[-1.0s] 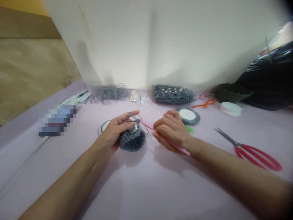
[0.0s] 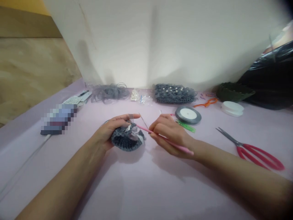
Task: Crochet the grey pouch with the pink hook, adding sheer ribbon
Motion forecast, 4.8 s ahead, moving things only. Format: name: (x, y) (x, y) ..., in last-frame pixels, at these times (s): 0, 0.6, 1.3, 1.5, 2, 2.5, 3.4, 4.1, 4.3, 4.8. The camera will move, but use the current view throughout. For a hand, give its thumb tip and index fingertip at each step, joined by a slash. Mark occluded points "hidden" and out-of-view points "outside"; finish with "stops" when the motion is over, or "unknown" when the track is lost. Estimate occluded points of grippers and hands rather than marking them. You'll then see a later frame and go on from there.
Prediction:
grey crocheted pouch: (127, 138) (128, 139) (141, 137) (141, 137) (140, 136) (139, 134) (139, 133) (139, 141) (141, 141) (140, 138)
pink crochet hook: (164, 139) (164, 124) (164, 122) (162, 123) (163, 122) (163, 121) (163, 126) stops
sheer grey ribbon strand: (131, 117) (132, 118) (137, 117) (137, 118) (132, 113) (135, 113) (130, 113) (131, 118) (132, 119) (136, 123)
left hand: (133, 124)/(139, 116) (134, 124)/(140, 117) (145, 128)/(144, 114) (146, 129)/(144, 114) (136, 116)/(136, 108) (141, 125)/(137, 106) (130, 116)/(131, 119) (126, 105)/(137, 112) unknown
right hand: (153, 133)/(154, 138) (155, 120)/(158, 129) (155, 115)/(158, 126) (152, 117)/(155, 125) (154, 114)/(154, 124) (156, 113)/(154, 122) (154, 119)/(152, 128) (156, 121)/(152, 131) stops

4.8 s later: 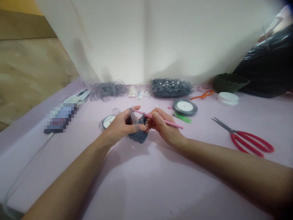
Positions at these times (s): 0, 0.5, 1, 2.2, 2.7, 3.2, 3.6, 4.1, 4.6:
grey crocheted pouch: (138, 130) (139, 128) (138, 130) (134, 135) (135, 134) (135, 134) (136, 131) stops
pink crochet hook: (158, 119) (157, 120) (157, 121) (158, 126) (160, 131) (159, 135) (156, 140) (164, 131) (161, 134)
sheer grey ribbon strand: (134, 117) (132, 114) (131, 113) (131, 114) (132, 114) (132, 114) (131, 111) stops
left hand: (144, 125)/(139, 107) (143, 125)/(136, 104) (145, 125)/(134, 102) (136, 128)/(135, 106) (137, 127)/(134, 107) (136, 127)/(136, 119) (138, 123)/(134, 105) stops
right hand: (152, 112)/(150, 120) (152, 112)/(146, 120) (151, 113)/(148, 123) (148, 121)/(145, 130) (148, 125)/(144, 131) (148, 128)/(145, 132) (147, 133)/(143, 135) (153, 125)/(149, 133) (151, 127)/(147, 133)

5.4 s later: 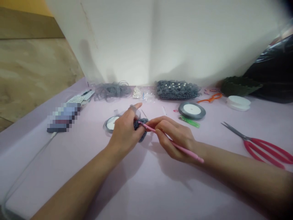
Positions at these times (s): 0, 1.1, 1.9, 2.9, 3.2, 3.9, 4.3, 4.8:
grey crocheted pouch: (141, 130) (143, 132) (145, 136) (135, 139) (132, 134) (131, 133) (134, 134) (146, 140)
pink crochet hook: (170, 141) (160, 141) (163, 136) (164, 134) (163, 134) (168, 135) (170, 122) (165, 128)
sheer grey ribbon strand: (136, 111) (135, 112) (137, 113) (133, 114) (133, 113) (135, 116) (136, 116) (139, 118)
left hand: (143, 124)/(142, 105) (144, 125)/(141, 108) (151, 125)/(141, 106) (144, 128)/(144, 111) (143, 125)/(143, 111) (140, 127)/(144, 118) (143, 128)/(148, 120) (152, 132)/(153, 127)
right hand: (160, 132)/(151, 135) (151, 134)/(150, 136) (151, 129)/(154, 132) (154, 132)/(156, 133) (154, 131)/(155, 133) (157, 130)/(158, 135) (156, 119)/(157, 128) (154, 123)/(155, 129)

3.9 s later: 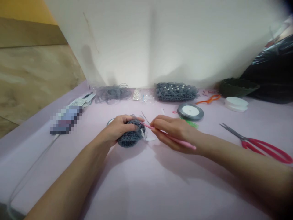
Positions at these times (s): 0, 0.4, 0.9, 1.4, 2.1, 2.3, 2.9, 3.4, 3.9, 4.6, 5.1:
grey crocheted pouch: (131, 134) (134, 135) (145, 140) (144, 134) (142, 139) (147, 138) (137, 138) (128, 138) (125, 142) (143, 137) (144, 133)
pink crochet hook: (167, 135) (168, 123) (163, 129) (168, 124) (166, 133) (162, 136) (170, 132) (169, 132) (172, 131) (165, 120) (164, 121)
left hand: (140, 128)/(144, 120) (143, 129)/(147, 121) (151, 133)/(152, 128) (148, 127)/(144, 109) (148, 133)/(146, 115) (151, 130)/(142, 111) (144, 130)/(148, 116) (135, 132)/(144, 123) (130, 139)/(135, 138) (146, 132)/(152, 124) (144, 128)/(149, 124)
right hand: (156, 131)/(157, 136) (154, 120)/(156, 129) (153, 124)/(154, 130) (156, 117)/(157, 125) (154, 128)/(155, 133) (152, 127)/(153, 130) (159, 129)/(160, 132) (158, 131)/(158, 132) (159, 132)/(161, 137) (156, 114)/(154, 124) (152, 114)/(155, 123)

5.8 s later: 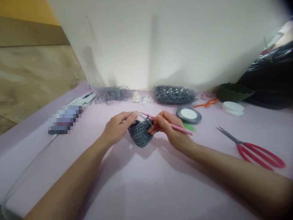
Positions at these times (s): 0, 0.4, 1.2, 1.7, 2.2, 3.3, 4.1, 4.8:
grey crocheted pouch: (141, 133) (142, 134) (139, 133) (140, 131) (149, 136) (145, 141) (139, 139) (141, 142)
pink crochet hook: (166, 123) (167, 124) (170, 127) (170, 131) (160, 134) (162, 132) (166, 131) (163, 135)
sheer grey ribbon strand: (136, 116) (137, 113) (137, 111) (137, 111) (140, 117) (136, 121) (139, 121) (139, 115)
left hand: (138, 115)/(139, 118) (144, 124)/(142, 108) (141, 122)/(140, 106) (141, 123)/(139, 106) (150, 124)/(143, 111) (148, 131)/(151, 123) (148, 127)/(150, 127) (151, 127)/(142, 108)
right hand: (155, 115)/(156, 124) (158, 116)/(156, 124) (158, 118)/(155, 127) (158, 123)/(151, 129) (151, 130)/(151, 131) (153, 127)/(155, 135) (154, 124)/(154, 130) (152, 130)/(152, 134)

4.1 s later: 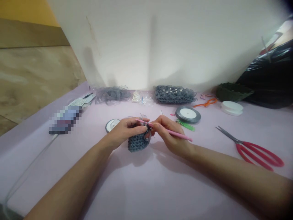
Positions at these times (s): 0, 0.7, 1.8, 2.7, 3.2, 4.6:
grey crocheted pouch: (139, 139) (140, 141) (146, 143) (135, 140) (127, 140) (146, 136)
pink crochet hook: (165, 130) (162, 134) (159, 134) (164, 134) (163, 135) (162, 123)
left hand: (147, 127)/(149, 127) (150, 127)/(141, 108) (151, 127)/(142, 111) (144, 126)/(144, 113) (136, 127)/(142, 117) (147, 124)/(147, 126)
right hand: (153, 123)/(153, 130) (151, 130)/(151, 133) (150, 128)/(154, 130) (155, 131)/(158, 132) (154, 132)/(156, 135) (151, 116)/(154, 126)

